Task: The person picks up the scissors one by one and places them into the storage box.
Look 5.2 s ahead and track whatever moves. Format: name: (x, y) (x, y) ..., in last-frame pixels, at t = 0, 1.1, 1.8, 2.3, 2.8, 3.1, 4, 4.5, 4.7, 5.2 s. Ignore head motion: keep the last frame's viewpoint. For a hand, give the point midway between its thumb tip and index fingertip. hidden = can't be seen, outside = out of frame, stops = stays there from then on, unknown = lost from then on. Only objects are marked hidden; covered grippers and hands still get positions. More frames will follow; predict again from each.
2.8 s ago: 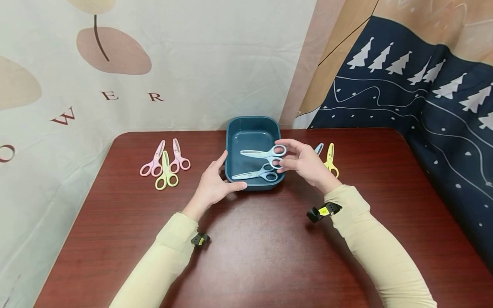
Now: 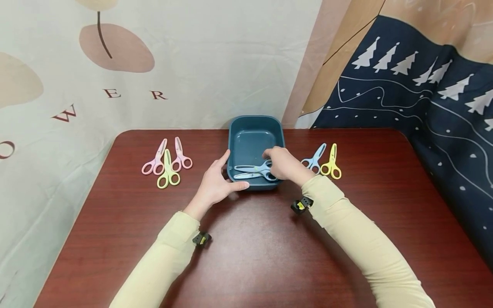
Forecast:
yellow scissors: (332, 163) (332, 163) (332, 163) (332, 163) (332, 163) (332, 163) (332, 163) (345, 164) stops
right hand: (261, 162) (256, 159) (272, 154) (293, 149) (310, 149) (319, 151) (331, 159) (329, 165) (326, 165) (324, 166)

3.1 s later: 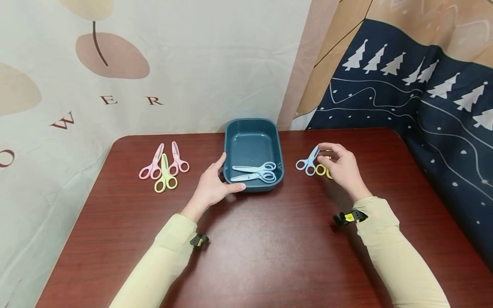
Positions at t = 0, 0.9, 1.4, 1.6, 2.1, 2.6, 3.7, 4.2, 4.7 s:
yellow scissors: (325, 165) (325, 165) (329, 160) (330, 160) (330, 159) (329, 159) (328, 158) (328, 153) (324, 149)
right hand: (313, 151) (325, 159) (324, 165) (321, 165) (319, 166) (320, 166) (321, 165) (325, 160) (324, 157)

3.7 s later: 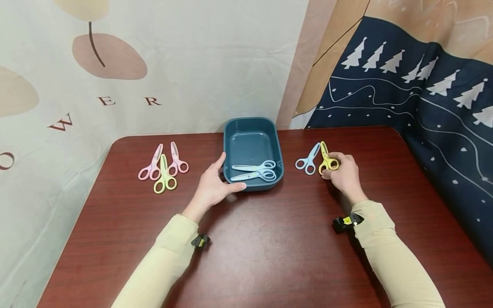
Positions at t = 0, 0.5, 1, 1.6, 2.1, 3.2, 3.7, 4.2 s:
yellow scissors: (327, 158) (328, 153) (324, 150) (316, 148) (310, 149) (287, 152) (276, 154) (268, 153)
right hand: (321, 164) (325, 159) (324, 156) (317, 154) (311, 153) (290, 155) (281, 157) (272, 156)

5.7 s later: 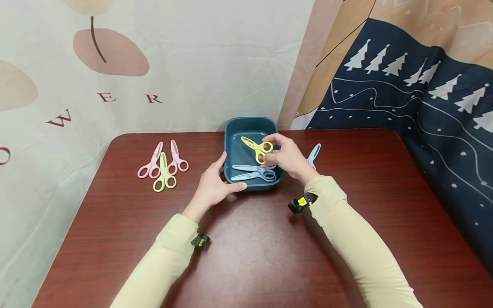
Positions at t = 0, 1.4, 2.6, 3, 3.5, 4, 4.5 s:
yellow scissors: (257, 148) (246, 164) (239, 169) stops
right hand: (255, 149) (241, 166) (238, 173) (240, 175) (247, 172) (257, 167) (265, 160)

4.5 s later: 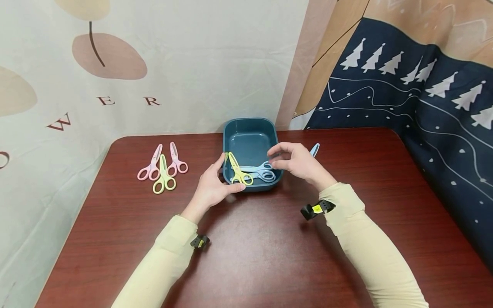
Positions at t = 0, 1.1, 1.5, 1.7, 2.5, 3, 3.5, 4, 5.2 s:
light blue scissors: (314, 151) (314, 151) (314, 151) (314, 151) (314, 151) (314, 151) (306, 159) stops
right hand: (263, 160) (286, 149) (292, 149) (293, 150) (298, 156) (302, 159) (300, 160) (298, 161) (302, 163)

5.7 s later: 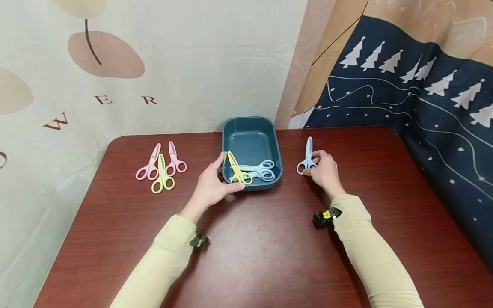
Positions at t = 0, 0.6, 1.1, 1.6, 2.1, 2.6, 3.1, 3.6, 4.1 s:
light blue scissors: (308, 158) (304, 158) (301, 159) (299, 159) (298, 158) (301, 155) (303, 151) (301, 147) (298, 145)
right hand: (302, 162) (302, 162) (301, 163) (301, 162) (300, 160) (302, 156) (303, 152) (302, 148) (299, 145)

